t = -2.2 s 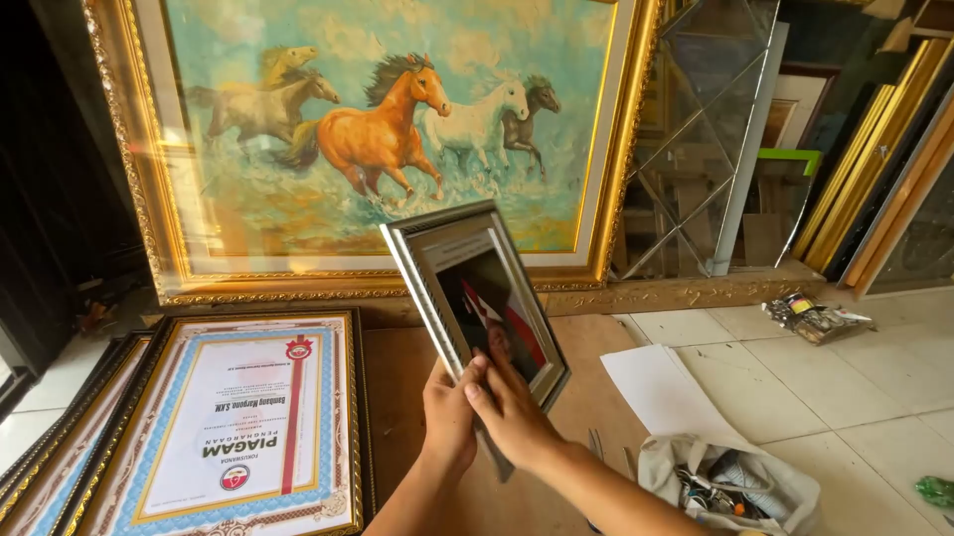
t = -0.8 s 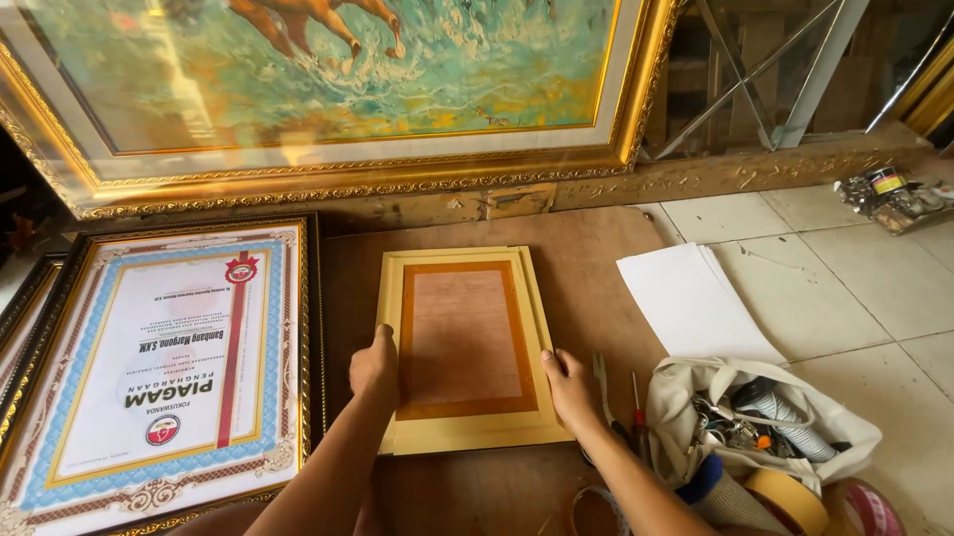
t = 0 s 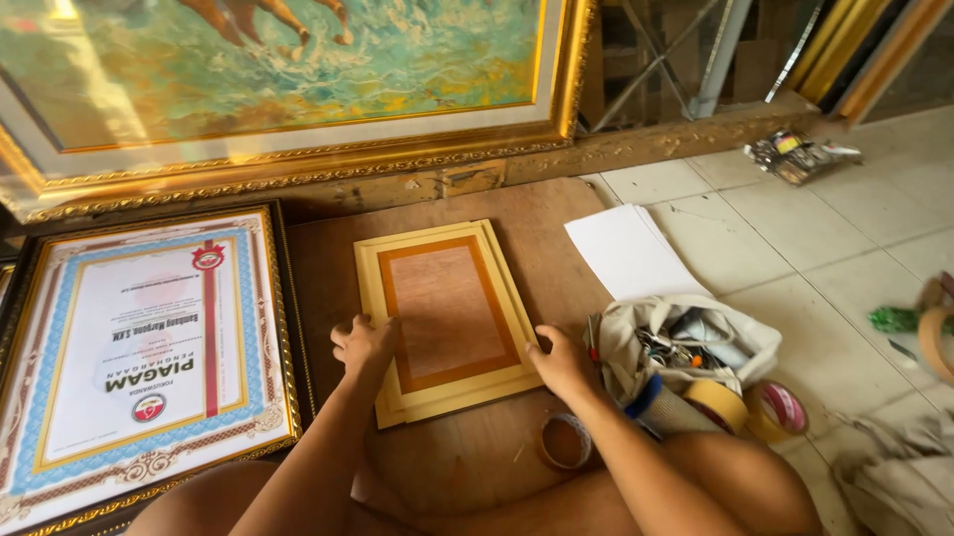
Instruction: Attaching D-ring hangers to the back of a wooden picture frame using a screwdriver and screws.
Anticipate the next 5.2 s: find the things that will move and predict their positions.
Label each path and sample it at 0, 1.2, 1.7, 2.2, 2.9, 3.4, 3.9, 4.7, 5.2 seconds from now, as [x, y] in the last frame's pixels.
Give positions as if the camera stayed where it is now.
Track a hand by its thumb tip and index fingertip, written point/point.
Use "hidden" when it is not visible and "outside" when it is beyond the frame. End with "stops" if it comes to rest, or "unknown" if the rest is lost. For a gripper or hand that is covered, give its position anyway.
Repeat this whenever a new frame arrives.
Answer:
left hand: [395, 319]/[368, 320] [632, 366]/[624, 352] [624, 385]/[631, 362] [630, 383]/[632, 354] [645, 375]/[624, 349] [646, 372]/[656, 354] [644, 389]/[639, 380] [643, 381]/[642, 349] [648, 385]/[653, 366]
right hand: [528, 345]/[538, 330] [697, 369]/[706, 378] [650, 353]/[653, 356] [655, 339]/[650, 344] [688, 357]/[677, 351] [705, 372]/[697, 373] [665, 357]/[659, 352] [693, 358]/[679, 352] [679, 354]/[675, 350]

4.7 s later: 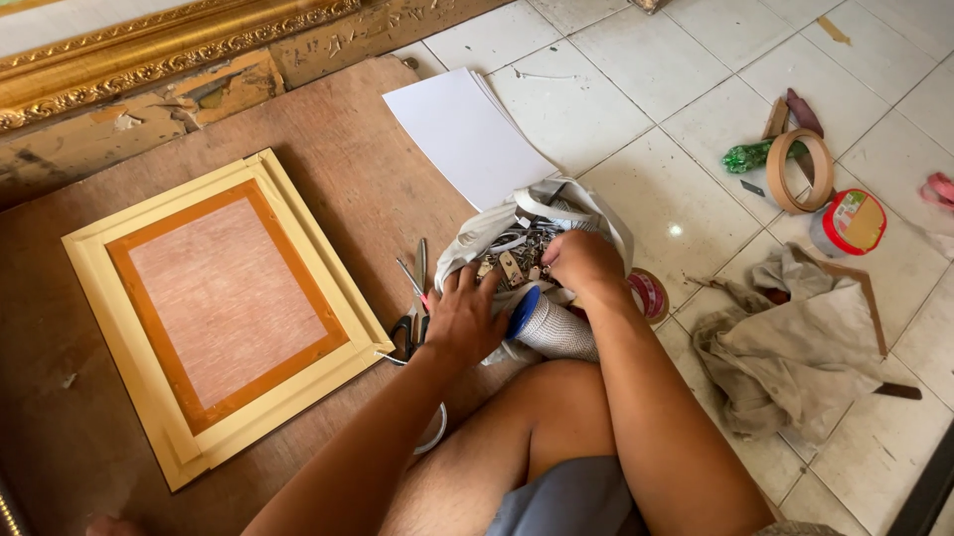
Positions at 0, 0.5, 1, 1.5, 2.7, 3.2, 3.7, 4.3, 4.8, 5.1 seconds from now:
small metal D-ring hanger: hidden hidden hidden hidden [527, 262] [511, 245] [515, 241] [330, 323] [272, 395] [273, 374]
left hand: [501, 316]/[496, 277] [509, 315]/[514, 289] [504, 314]/[518, 288] [505, 309]/[515, 290] [517, 299]/[519, 295] [505, 262]/[509, 255] [512, 247]/[519, 238] [316, 335]/[318, 326] [250, 417]/[255, 413] [242, 389]/[245, 390]
right hand: [557, 268]/[543, 263] [539, 272]/[535, 267] [561, 267]/[554, 260] [544, 264]/[546, 263] [534, 267]/[525, 256] [526, 250]/[518, 238] [519, 246]/[519, 238] [329, 327]/[332, 299] [269, 399]/[285, 371] [279, 375]/[290, 351]

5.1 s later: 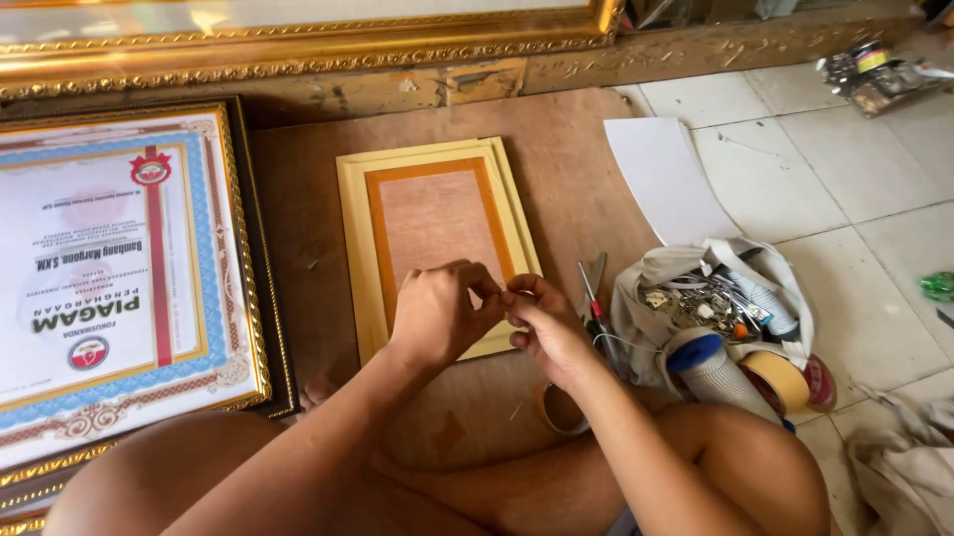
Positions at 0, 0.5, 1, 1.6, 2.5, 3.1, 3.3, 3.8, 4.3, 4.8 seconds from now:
small metal D-ring hanger: [504, 298] [501, 285] [494, 291] [490, 280] [494, 292] [494, 301] [465, 278] [495, 301] hidden hidden
left hand: [491, 297]/[488, 301] [492, 294]/[488, 298] [489, 290]/[484, 300] [487, 282]/[488, 281] [489, 296]/[483, 297] [488, 304]/[478, 306] [461, 284]/[455, 285] [485, 295]/[484, 276] [670, 301]/[667, 308] [671, 290]/[670, 290]
right hand: [502, 302]/[510, 288] [506, 280]/[495, 298] [494, 298]/[488, 308] [501, 288]/[487, 284] [502, 288]/[499, 287] [494, 304]/[499, 299] [501, 302]/[501, 291] [747, 226]/[734, 212] [727, 301]/[723, 294] [691, 298]/[685, 286]

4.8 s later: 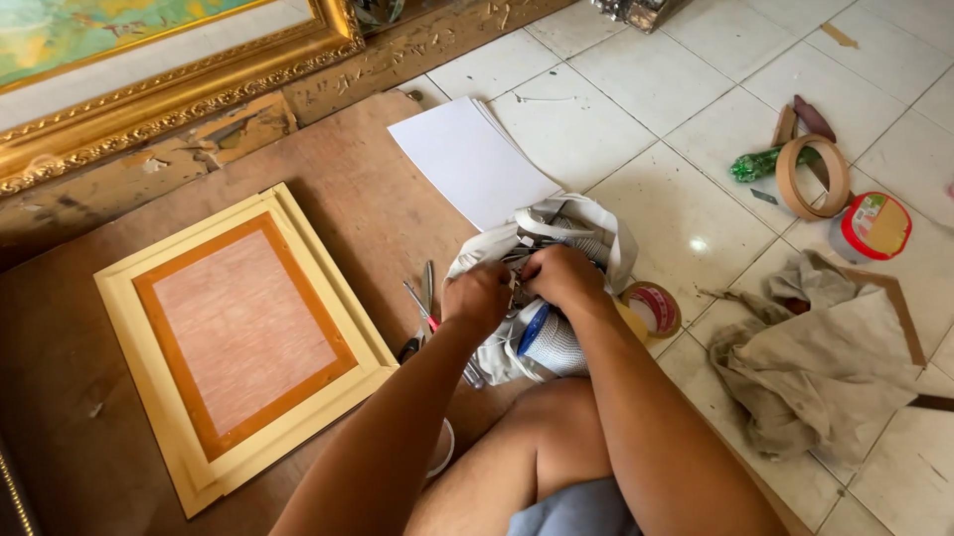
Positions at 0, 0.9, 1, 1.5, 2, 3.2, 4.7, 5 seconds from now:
right hand: [526, 287]/[520, 275] [515, 284]/[524, 282] [523, 275]/[535, 276] [525, 285]/[526, 277] [513, 290]/[533, 283] [497, 285]/[506, 281] [494, 274]/[498, 269] [493, 279]/[494, 268]

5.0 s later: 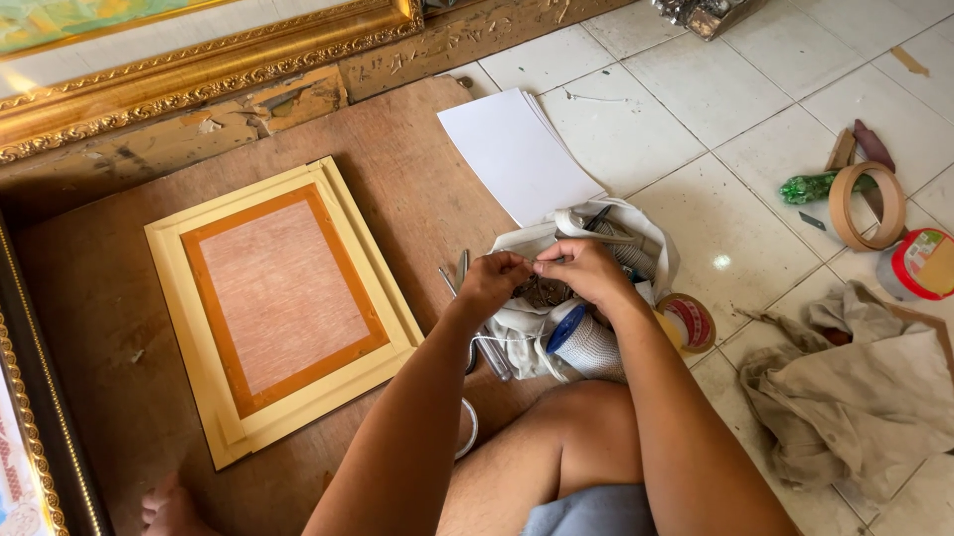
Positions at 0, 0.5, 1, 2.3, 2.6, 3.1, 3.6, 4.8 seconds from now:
small metal D-ring hanger: [532, 266] [538, 267] [540, 275] [534, 275] [534, 268] hidden hidden [520, 248]
left hand: [529, 271]/[532, 269] [537, 269]/[538, 264] [540, 276]/[542, 273] [532, 270]/[536, 269] [533, 270]/[536, 267] [499, 245]/[524, 247] [490, 232]/[511, 248] [519, 248]/[506, 254]
right hand: [534, 271]/[535, 261] [546, 265]/[546, 276] [545, 274]/[552, 283] [536, 280]/[535, 286] [535, 278]/[533, 280] [541, 264]/[541, 272] [504, 262]/[505, 258] [525, 255]/[520, 246]

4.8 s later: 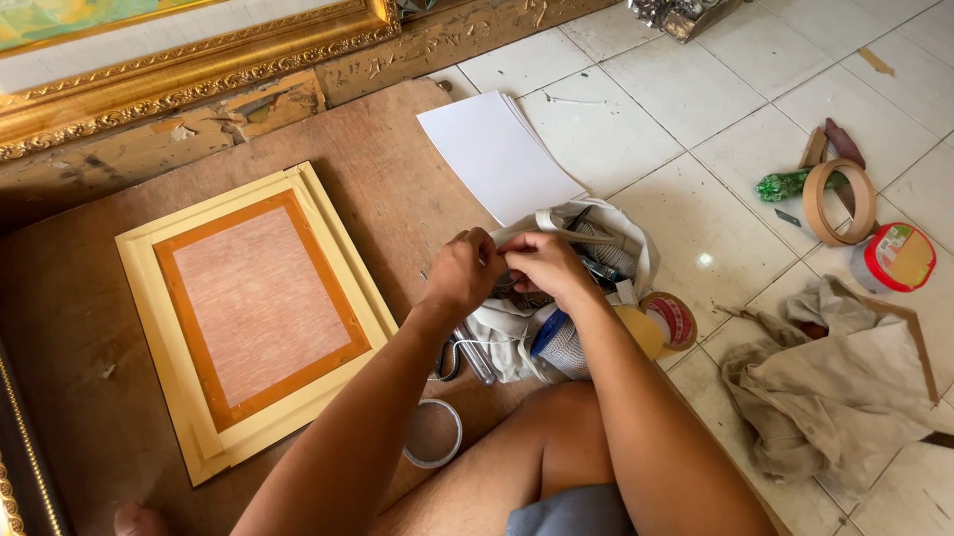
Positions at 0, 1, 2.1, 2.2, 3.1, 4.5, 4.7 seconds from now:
small metal D-ring hanger: [501, 255] [496, 266] [491, 272] stops
left hand: [500, 254]/[487, 261] [485, 282]/[484, 279] [482, 292]/[487, 296] [481, 292]/[488, 295] [481, 285]/[484, 285] stops
right hand: [506, 261]/[501, 252] [502, 268]/[495, 260] [499, 275]/[499, 262] [498, 273]/[495, 262] [495, 279]/[499, 263] [496, 287]/[502, 281] [496, 289]/[498, 288]

